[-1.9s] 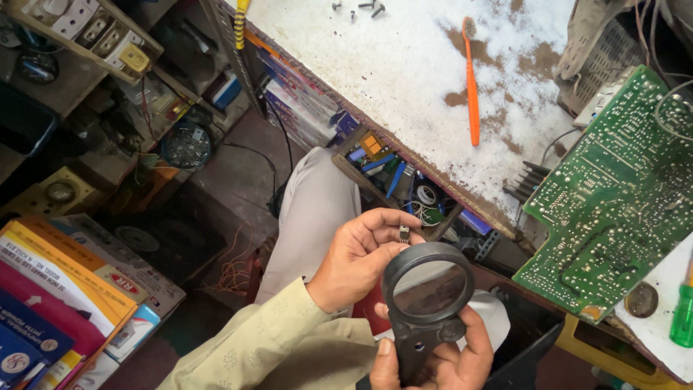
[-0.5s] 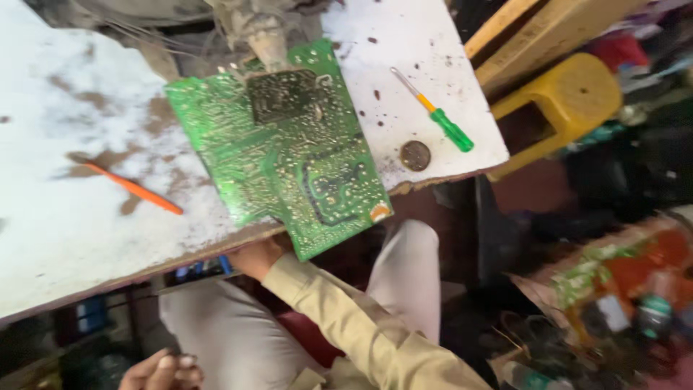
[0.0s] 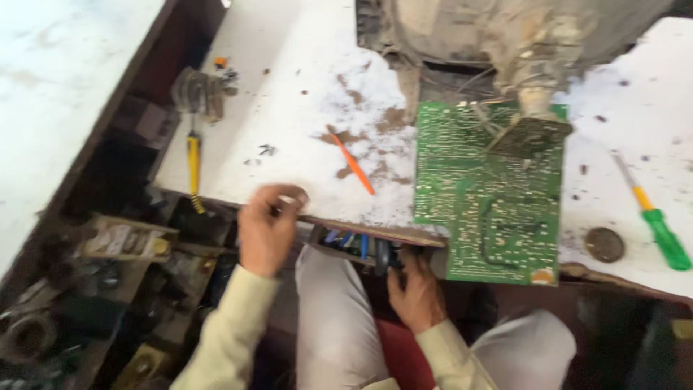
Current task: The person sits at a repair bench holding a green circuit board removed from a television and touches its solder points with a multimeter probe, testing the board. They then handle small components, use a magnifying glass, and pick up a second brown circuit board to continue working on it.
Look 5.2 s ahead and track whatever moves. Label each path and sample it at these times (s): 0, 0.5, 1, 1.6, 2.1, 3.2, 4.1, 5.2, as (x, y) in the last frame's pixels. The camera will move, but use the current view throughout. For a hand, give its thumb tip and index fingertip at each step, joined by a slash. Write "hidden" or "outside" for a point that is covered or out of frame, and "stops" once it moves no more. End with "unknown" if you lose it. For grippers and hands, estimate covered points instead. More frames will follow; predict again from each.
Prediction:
green and brown TV circuit board: (493, 195) (493, 195) (493, 195) (493, 195) (493, 195) (493, 195) (493, 195) (508, 283)
small dark electronic component: (303, 247) (301, 156) stops
left hand: (299, 201)/(299, 196) (300, 159)/(292, 152) (462, 377)/(433, 353) (288, 282)/(323, 320) (238, 259)/(290, 283) (293, 276)/(316, 290) (400, 233)/(395, 200) outside/(565, 360)
right hand: (390, 270)/(401, 248) (413, 312)/(409, 301) (429, 339)/(372, 312) (366, 331)/(316, 300) (347, 341)/(338, 319) (393, 258)/(395, 248) (494, 296)/(493, 285) (518, 353)/(492, 340)

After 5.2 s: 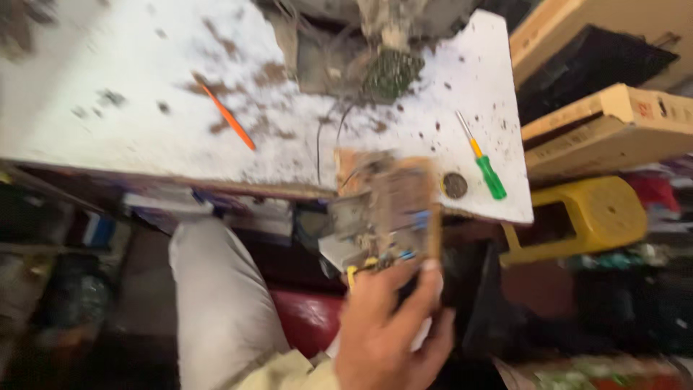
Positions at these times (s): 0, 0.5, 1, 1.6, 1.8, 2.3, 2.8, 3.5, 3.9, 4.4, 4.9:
green and brown TV circuit board: (384, 217) (410, 228) (398, 226) (383, 231) (382, 227) (364, 216) (364, 217) (361, 221) (364, 200) (359, 179) (359, 179)
left hand: (436, 316)/(428, 266) (468, 304)/(478, 264) (472, 295)/(479, 252) (340, 296)/(309, 247) (331, 293)/(319, 249) (313, 277)/(309, 239) (318, 296)/(310, 239) (313, 298)/(309, 238) (318, 264)/(311, 210) (297, 268)/(290, 249) (415, 341)/(427, 300)
right hand: (399, 292)/(379, 285) (458, 291)/(438, 280) (466, 279)/(448, 268) (441, 254)/(432, 242) (459, 248)/(443, 240) (442, 236)/(432, 229) (443, 232)/(431, 231) (445, 232)/(431, 229) (442, 216)/(436, 217) (427, 258)/(426, 249) (410, 280)/(370, 255)

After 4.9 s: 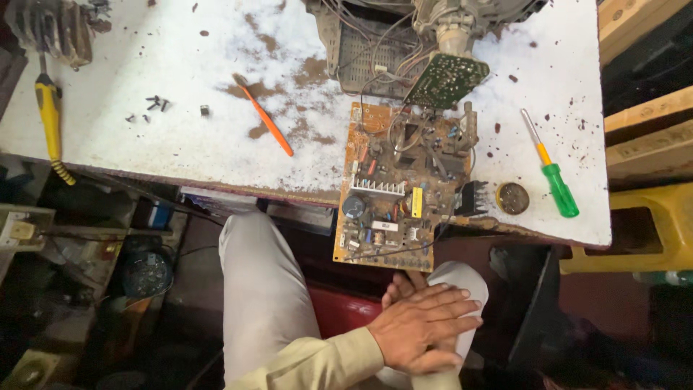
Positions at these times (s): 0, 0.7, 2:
left hand: (454, 365)/(471, 321) (370, 322)/(343, 340) (359, 256)/(348, 217)
right hand: (452, 294)/(410, 262) (455, 283)/(455, 271) (452, 238)/(478, 206)

